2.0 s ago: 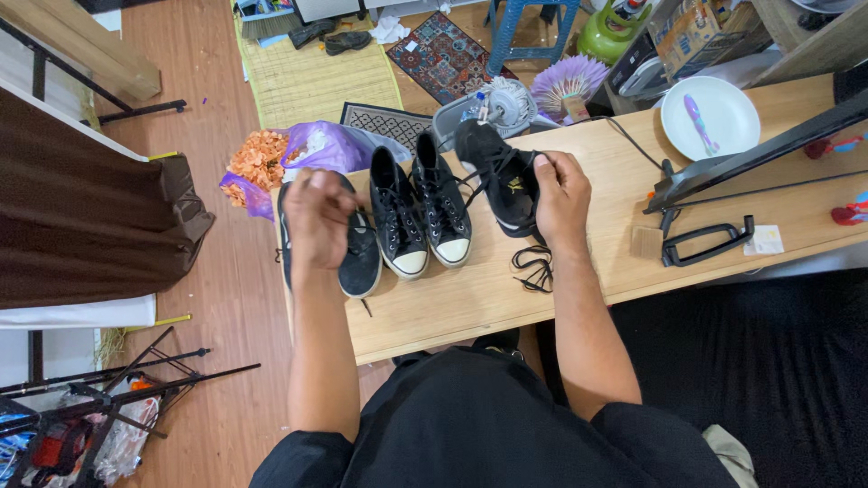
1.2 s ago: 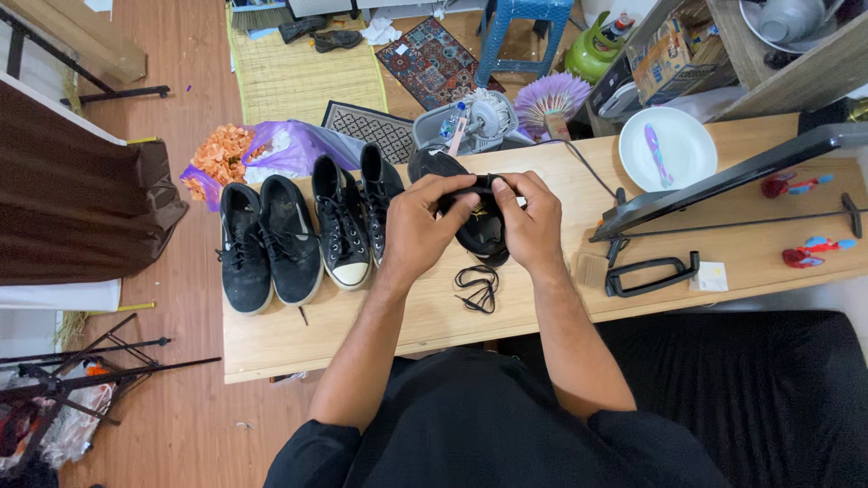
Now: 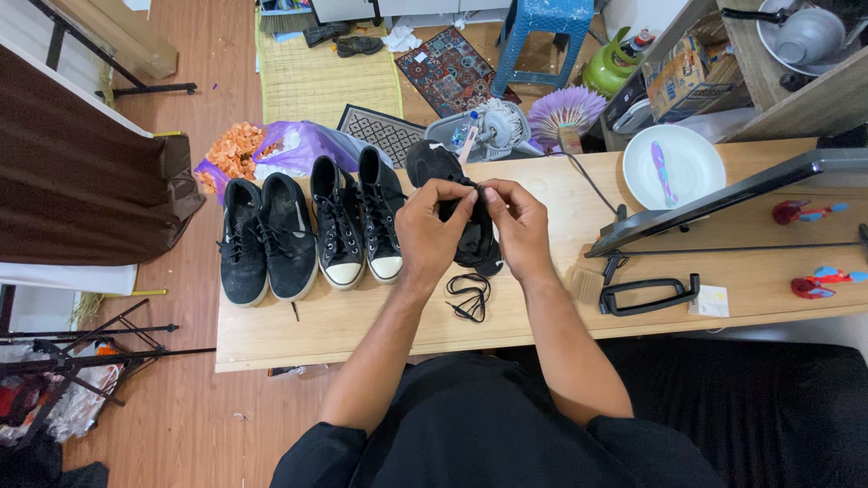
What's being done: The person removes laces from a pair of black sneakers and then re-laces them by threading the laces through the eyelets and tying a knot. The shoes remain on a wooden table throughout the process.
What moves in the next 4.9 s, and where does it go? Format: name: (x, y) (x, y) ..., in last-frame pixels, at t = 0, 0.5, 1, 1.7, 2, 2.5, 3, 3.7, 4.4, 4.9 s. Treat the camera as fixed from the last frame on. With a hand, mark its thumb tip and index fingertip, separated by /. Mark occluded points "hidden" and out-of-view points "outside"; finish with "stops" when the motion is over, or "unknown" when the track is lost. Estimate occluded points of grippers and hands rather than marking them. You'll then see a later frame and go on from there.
small black Puma sneaker: (452, 197) (468, 182) (439, 184) (426, 191) (431, 193) (424, 209) (417, 209) (387, 194) (393, 192) (395, 186)
black shoelace: (475, 187) (478, 179) (484, 189) (486, 199) (435, 169) (407, 188) (400, 199) (384, 185) (398, 181) (397, 178)
left hand: (473, 195)/(462, 191) (462, 205)/(451, 182) (413, 198)/(397, 197) (392, 189)/(390, 182) (397, 192)/(403, 187) (398, 200)/(404, 193) (399, 207)/(398, 202) (378, 204)/(370, 203) (367, 203)/(357, 203) (373, 210)/(361, 191)
right hand: (488, 194)/(481, 188) (522, 185)/(510, 179) (554, 181)/(540, 175) (540, 150)/(542, 149) (453, 175)/(454, 160) (411, 196)/(412, 184) (404, 204)/(406, 197) (392, 208)/(397, 194) (423, 213)/(447, 214) (427, 198)/(436, 187)

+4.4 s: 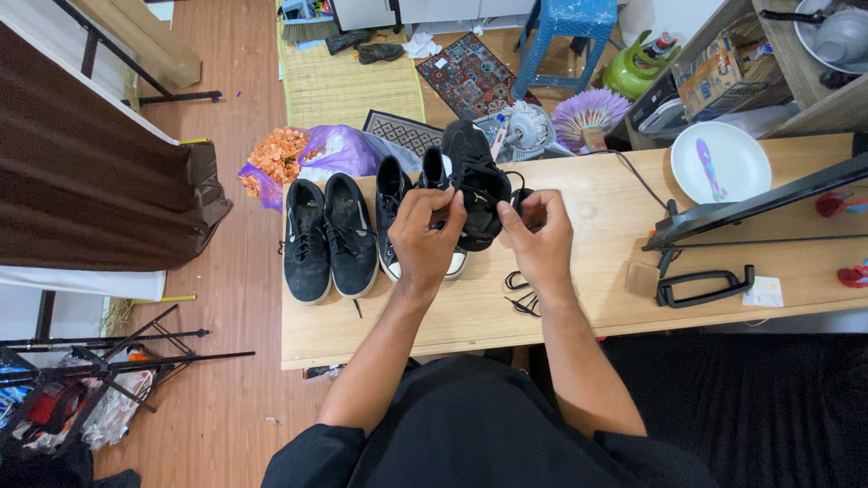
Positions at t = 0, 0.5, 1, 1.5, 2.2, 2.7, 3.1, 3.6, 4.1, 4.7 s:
small black Puma sneaker: (476, 183) (477, 178) (464, 194) (466, 197) (473, 198) (488, 193) (492, 180) (493, 184) (475, 199) (460, 212)
black shoelace: (481, 172) (480, 170) (468, 183) (465, 194) (470, 198) (460, 196) (480, 186) (464, 192) (460, 194) (453, 212)
left hand: (459, 193)/(450, 194) (463, 201)/(450, 182) (439, 194)/(438, 195) (409, 196)/(416, 196) (424, 200)/(430, 200) (365, 185)/(381, 186) (428, 204)/(425, 191) (426, 214)/(420, 205) (373, 217)/(375, 207) (428, 241)/(430, 236)
right hand: (499, 204)/(522, 204) (505, 189)/(510, 178) (497, 192)/(504, 207) (486, 208)/(509, 195) (498, 210)/(524, 187) (519, 204)/(555, 182) (523, 190)/(532, 176) (522, 189)/(530, 175) (507, 199)/(513, 187) (493, 212)/(500, 200)

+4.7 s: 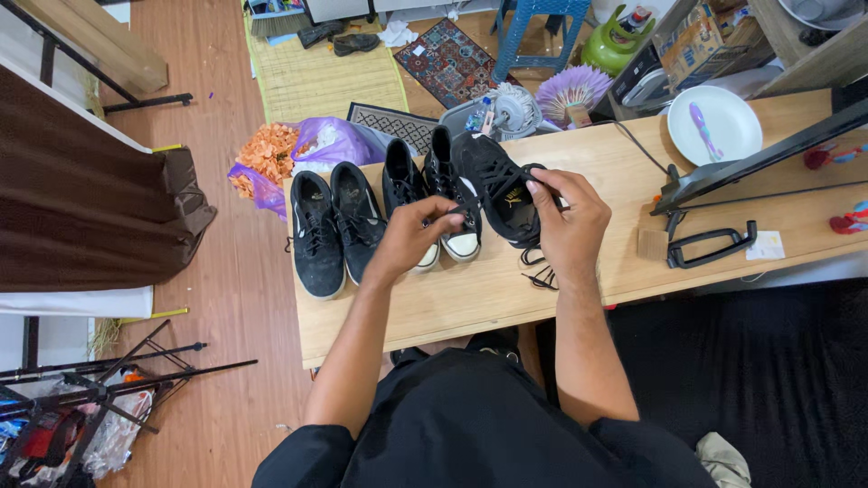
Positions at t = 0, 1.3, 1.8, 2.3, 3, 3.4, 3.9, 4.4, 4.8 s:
small black Puma sneaker: (498, 186) (501, 198) (526, 192) (528, 174) (518, 186) (525, 173) (484, 177) (481, 164) (490, 179)
black shoelace: (481, 190) (515, 174) (542, 163) (548, 161) (538, 176) (527, 167) (530, 173) (493, 158) (501, 176)
left hand: (459, 220)/(459, 216) (512, 183)/(505, 174) (549, 169)/(538, 163) (562, 163)/(553, 160) (564, 179)/(558, 174) (553, 189)/(504, 152) (490, 199)/(452, 176) (491, 185)/(474, 169) (485, 200)/(476, 180)
right hand: (531, 183)/(537, 170) (531, 176)/(541, 165) (561, 166)/(572, 154) (573, 159)/(567, 145) (558, 180)/(544, 175) (585, 174)/(573, 171) (621, 158)/(611, 158) (587, 169)/(574, 157) (567, 140)/(552, 128)

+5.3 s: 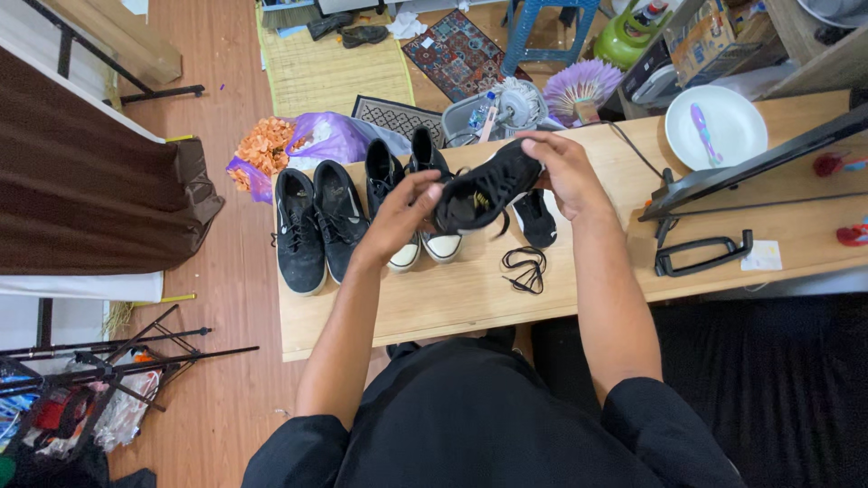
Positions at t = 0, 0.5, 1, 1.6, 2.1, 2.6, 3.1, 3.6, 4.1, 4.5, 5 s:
black shoelace: (523, 270) (523, 270) (523, 270) (523, 270) (523, 270) (527, 263) (564, 248) (602, 214) (527, 202) (612, 245) (538, 231)
black shoelace: (499, 187) (495, 182) (483, 195) (481, 194) (480, 192) (482, 200) stops
left hand: (434, 191)/(438, 176) (444, 190)/(443, 181) (471, 229)/(467, 202) (484, 243)/(479, 210) (485, 237)/(480, 208) (516, 271)/(523, 254) (570, 234)/(566, 218) (464, 235)/(471, 240) (353, 232)/(369, 236) (591, 239)/(577, 211) (453, 238)/(447, 245)
right hand: (529, 146)/(518, 138) (533, 203)/(535, 192) (502, 225)/(509, 214) (499, 218)/(507, 207) (492, 229)/(505, 210) (535, 268)/(539, 253) (570, 234)/(567, 226) (702, 167)/(689, 192) (692, 171)/(674, 190) (599, 224)/(589, 222) (624, 216)/(619, 221)

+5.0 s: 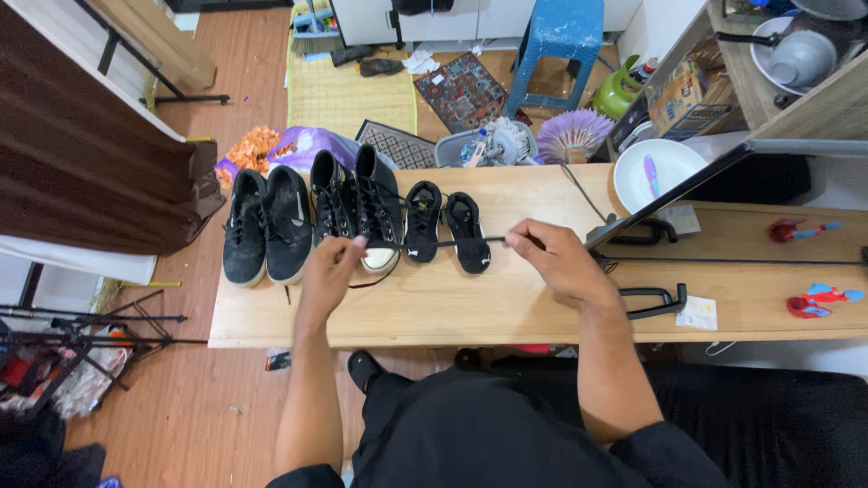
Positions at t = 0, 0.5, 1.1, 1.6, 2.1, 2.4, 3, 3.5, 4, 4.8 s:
small black Puma sneaker: (467, 232) (467, 232) (478, 221) (476, 210) (438, 198) (435, 194) (422, 194) (429, 204) (433, 202) (439, 203)
black shoelace: (434, 244) (402, 274) (424, 295) (380, 279) (452, 204) (464, 211) (490, 278) (468, 253) (472, 265) (471, 264)
left hand: (363, 241)/(362, 248) (446, 254)/(449, 262) (429, 244)/(434, 245) (462, 249)/(469, 244) (453, 216)/(450, 208) (458, 220)/(448, 207) (433, 212)/(418, 220) (443, 211)/(416, 235) (449, 217)/(427, 228) (457, 230)/(441, 210)
right hand: (507, 241)/(508, 245) (462, 248)/(465, 230) (480, 236)/(508, 206) (497, 194)/(490, 173) (462, 204)/(467, 196) (475, 196)/(474, 192) (498, 208)/(498, 201) (457, 207)/(457, 195) (456, 209)/(466, 194) (461, 205)/(460, 190)

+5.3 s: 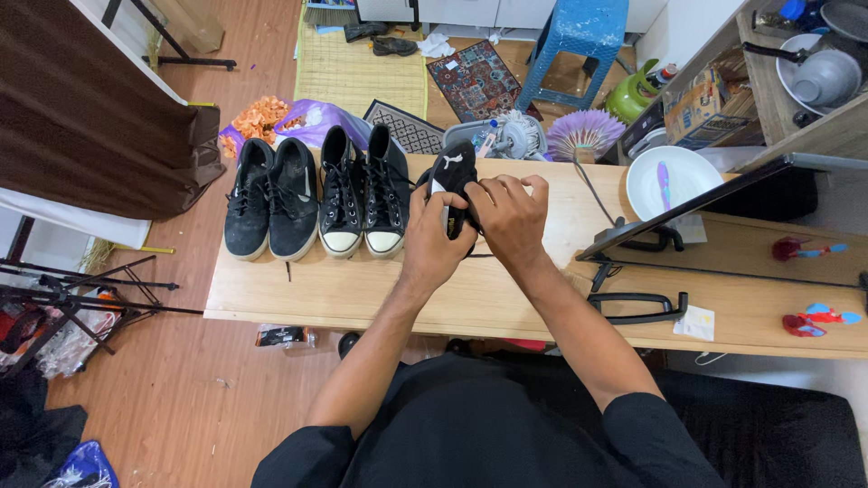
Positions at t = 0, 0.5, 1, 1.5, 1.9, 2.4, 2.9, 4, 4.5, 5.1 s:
small black Puma sneaker: (454, 187) (453, 200) (461, 199) (464, 196) (467, 194) (473, 198) (459, 198) (462, 175) (484, 160) (508, 140)
black shoelace: (480, 253) (482, 255) (485, 248) (465, 194) (462, 193) (460, 195) (437, 194) (390, 175) (394, 154) (405, 145)
left hand: (470, 224)/(459, 201) (466, 220)/(450, 199) (455, 211)/(437, 190) (457, 207)/(447, 195) (457, 206)/(450, 188) (451, 195)/(450, 184) (438, 188)/(435, 190) (316, 145)/(317, 154) (257, 132)/(263, 142) (245, 135)/(255, 143)
right hand: (474, 192)/(472, 184) (464, 197)/(471, 191) (469, 197)/(473, 177) (469, 198)/(478, 187) (469, 193)/(487, 195) (467, 202)/(482, 204) (459, 220)/(484, 201) (490, 182)/(496, 182) (513, 171)/(518, 170) (541, 154)/(546, 154)

